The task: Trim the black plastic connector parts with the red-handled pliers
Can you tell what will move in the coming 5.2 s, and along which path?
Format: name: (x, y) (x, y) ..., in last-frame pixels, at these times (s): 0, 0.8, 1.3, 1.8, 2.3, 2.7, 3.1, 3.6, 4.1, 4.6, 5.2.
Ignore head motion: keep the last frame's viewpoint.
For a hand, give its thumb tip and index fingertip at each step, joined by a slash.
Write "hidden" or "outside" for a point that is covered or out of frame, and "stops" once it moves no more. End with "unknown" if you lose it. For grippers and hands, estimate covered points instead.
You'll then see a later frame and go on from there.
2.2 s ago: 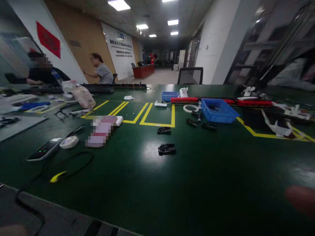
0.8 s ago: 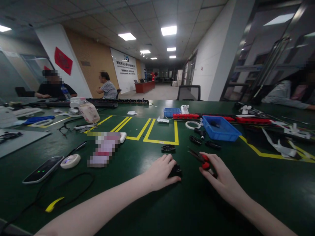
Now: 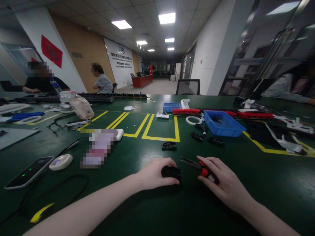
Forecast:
red-handled pliers: (201, 168) (197, 176) (196, 176) (197, 176) (196, 178) stops
right hand: (202, 176)/(198, 158) (198, 186)/(197, 171) (197, 184)/(197, 171) (197, 185)/(197, 170) (196, 188)/(197, 175) (195, 187)/(196, 176) (197, 185)/(198, 177) (196, 185)/(199, 179) (197, 185)/(200, 179) (197, 185)/(201, 180) (197, 185)/(199, 177)

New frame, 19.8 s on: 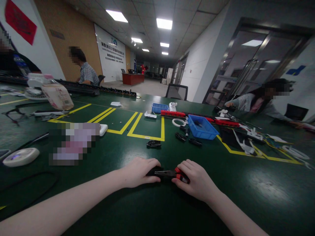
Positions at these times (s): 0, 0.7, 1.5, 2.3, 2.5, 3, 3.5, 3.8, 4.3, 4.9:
red-handled pliers: (174, 174) (176, 174) (179, 169) (175, 174) (175, 174) (178, 172) (176, 174) (175, 174) (177, 174) (178, 175)
left hand: (159, 181)/(159, 170) (159, 181)/(160, 170) (159, 181)/(160, 170) (159, 180)/(159, 170) (159, 180)/(159, 169) (159, 179)/(159, 170) (159, 181)/(160, 170) (158, 183)/(161, 169) (158, 181)/(162, 168) (158, 180)/(168, 167)
right hand: (174, 180)/(178, 175) (175, 179)/(178, 175) (179, 174)/(180, 168) (175, 179)/(178, 174) (174, 179)/(178, 174) (178, 177)/(180, 168) (176, 180)/(179, 173) (175, 180)/(178, 172) (177, 179)/(180, 172) (178, 179)/(180, 172)

